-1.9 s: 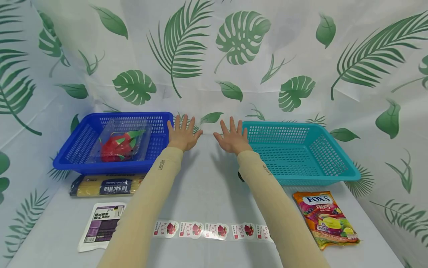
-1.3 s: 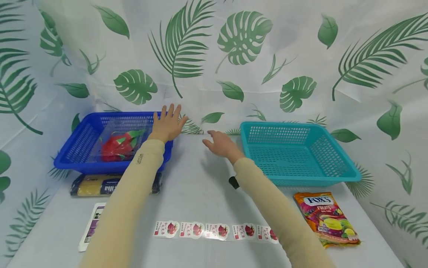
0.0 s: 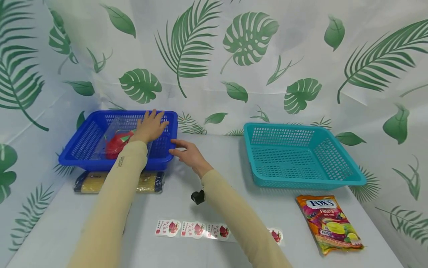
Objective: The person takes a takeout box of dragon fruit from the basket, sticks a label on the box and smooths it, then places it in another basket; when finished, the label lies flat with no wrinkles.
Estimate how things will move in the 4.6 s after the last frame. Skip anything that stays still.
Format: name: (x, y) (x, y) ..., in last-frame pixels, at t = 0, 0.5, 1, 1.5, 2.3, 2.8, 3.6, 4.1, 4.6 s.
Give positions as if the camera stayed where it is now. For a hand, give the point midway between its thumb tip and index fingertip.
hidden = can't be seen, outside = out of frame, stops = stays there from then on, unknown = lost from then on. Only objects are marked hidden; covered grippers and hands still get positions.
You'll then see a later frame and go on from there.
clear plastic box of dragon fruit: (122, 141) (122, 141) (130, 140) (137, 139) (145, 139) (145, 139) (145, 139) (145, 139) (145, 134)
left hand: (173, 117) (138, 124) unknown

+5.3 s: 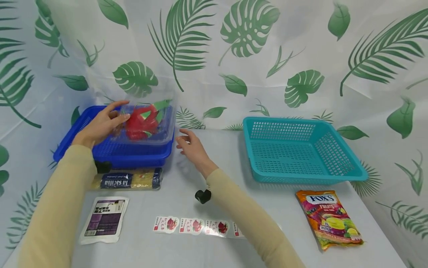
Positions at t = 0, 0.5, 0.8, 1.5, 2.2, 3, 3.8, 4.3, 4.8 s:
clear plastic box of dragon fruit: (145, 120) (157, 114) (163, 114) (175, 118) (193, 137) (203, 156) (207, 162) stops
left hand: (138, 109) (149, 103) (154, 103) (169, 107) (187, 127) (199, 149) (203, 157) stops
right hand: (186, 133) (198, 114) (198, 112) (206, 117) (224, 131) (231, 150) (234, 158) stops

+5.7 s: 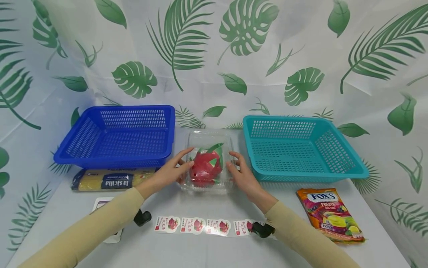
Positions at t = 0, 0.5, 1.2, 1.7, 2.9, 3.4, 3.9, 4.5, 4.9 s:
dragon fruit sticker label: (268, 230) (268, 230) (268, 230) (268, 230) (269, 230) (269, 231) (270, 231) (270, 230) (271, 222)
left hand: (201, 156) (193, 165) (218, 217) (245, 223) (258, 226) stops
right hand: (235, 157) (241, 160) (260, 195) (281, 213) (281, 226) (282, 230) (284, 230) (285, 227) (286, 221)

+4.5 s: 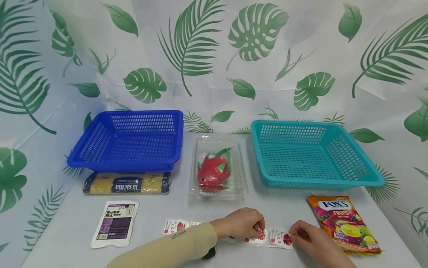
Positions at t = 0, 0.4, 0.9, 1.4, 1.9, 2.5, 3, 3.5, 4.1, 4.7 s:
dragon fruit sticker label: (281, 238) (282, 229) (287, 217) (281, 203) (270, 199) (265, 173) (265, 173) (261, 177) (249, 177) (239, 169)
left hand: (267, 233) (267, 233) (275, 222) (281, 204) (272, 193) (266, 182) (269, 186) (261, 174) (255, 175) (245, 166)
right hand: (296, 235) (297, 228) (301, 218) (295, 207) (286, 202) (273, 190) (273, 180) (270, 179) (259, 175) (249, 169)

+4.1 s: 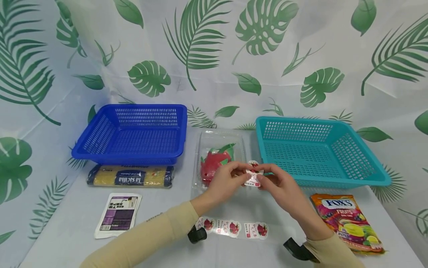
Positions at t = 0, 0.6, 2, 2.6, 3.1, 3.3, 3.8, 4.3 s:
dragon fruit sticker label: (253, 174) (243, 166) (222, 152) stops
left hand: (259, 172) (248, 163) (228, 149) stops
right hand: (262, 173) (252, 166) (233, 153) stops

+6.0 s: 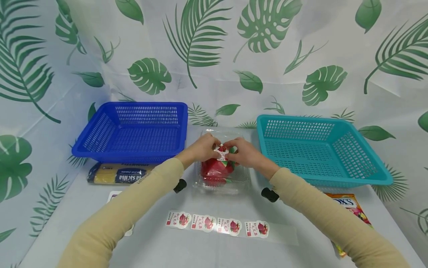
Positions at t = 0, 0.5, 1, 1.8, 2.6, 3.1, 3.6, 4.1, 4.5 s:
left hand: (228, 151) (228, 154) (229, 155) (227, 151) (227, 152) (228, 152) (230, 153) (251, 195) (253, 222)
right hand: (231, 152) (232, 154) (230, 154) (232, 153) (233, 154) (233, 160) (245, 157) (248, 155) (245, 156)

